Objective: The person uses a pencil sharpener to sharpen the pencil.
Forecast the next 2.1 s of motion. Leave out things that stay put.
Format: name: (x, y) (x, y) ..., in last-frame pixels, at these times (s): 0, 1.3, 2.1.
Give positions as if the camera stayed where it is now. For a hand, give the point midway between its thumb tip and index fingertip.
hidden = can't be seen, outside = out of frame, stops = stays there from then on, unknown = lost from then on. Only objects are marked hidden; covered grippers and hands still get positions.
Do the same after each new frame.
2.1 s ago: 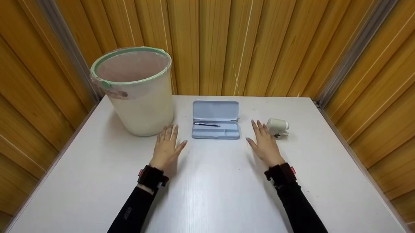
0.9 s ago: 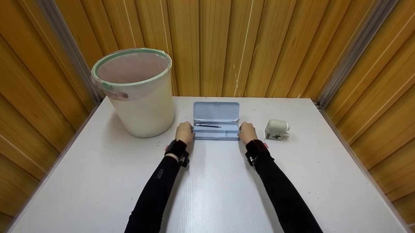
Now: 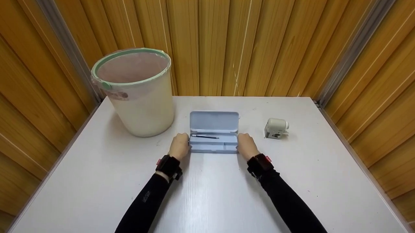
dark pencil: (205, 137) (205, 144) (205, 145)
left hand: (192, 147) (203, 144) (205, 145)
right hand: (242, 147) (241, 156) (241, 155)

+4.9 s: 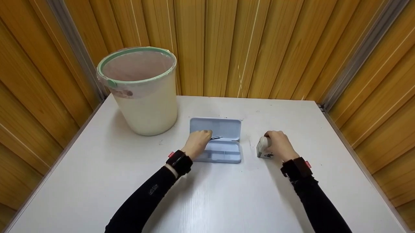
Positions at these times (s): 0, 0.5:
dark pencil: (210, 139) (222, 141)
left hand: (208, 140) (220, 141)

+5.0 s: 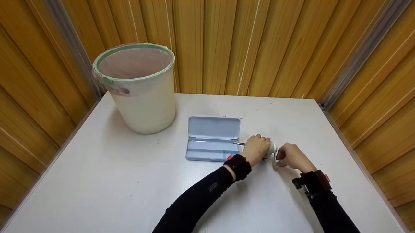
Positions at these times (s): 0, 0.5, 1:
right hand: (281, 166) (284, 162) (284, 158)

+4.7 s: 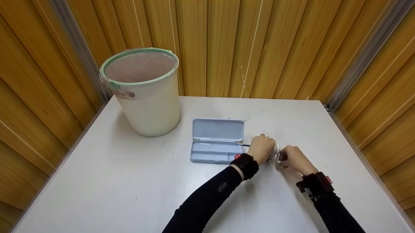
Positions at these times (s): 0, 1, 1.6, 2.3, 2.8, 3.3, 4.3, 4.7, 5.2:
right hand: (283, 167) (288, 156) (288, 148) (284, 143) (281, 152) (282, 159) (283, 166) (285, 165) (288, 160)

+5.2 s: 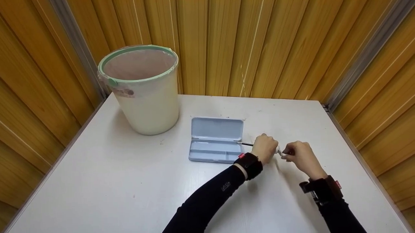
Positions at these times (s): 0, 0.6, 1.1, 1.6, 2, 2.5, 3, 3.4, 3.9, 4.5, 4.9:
right hand: (286, 159) (288, 152) (288, 150) (284, 139) (282, 139) (280, 150) (281, 155) (280, 159) (280, 163) (282, 166) (283, 165)

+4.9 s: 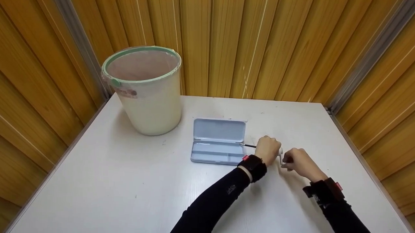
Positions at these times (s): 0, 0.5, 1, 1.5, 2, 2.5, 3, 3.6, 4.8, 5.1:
right hand: (286, 168) (288, 163) (290, 157) (290, 154) (291, 147) (289, 141) (285, 140) (284, 154) (285, 168) (288, 164)

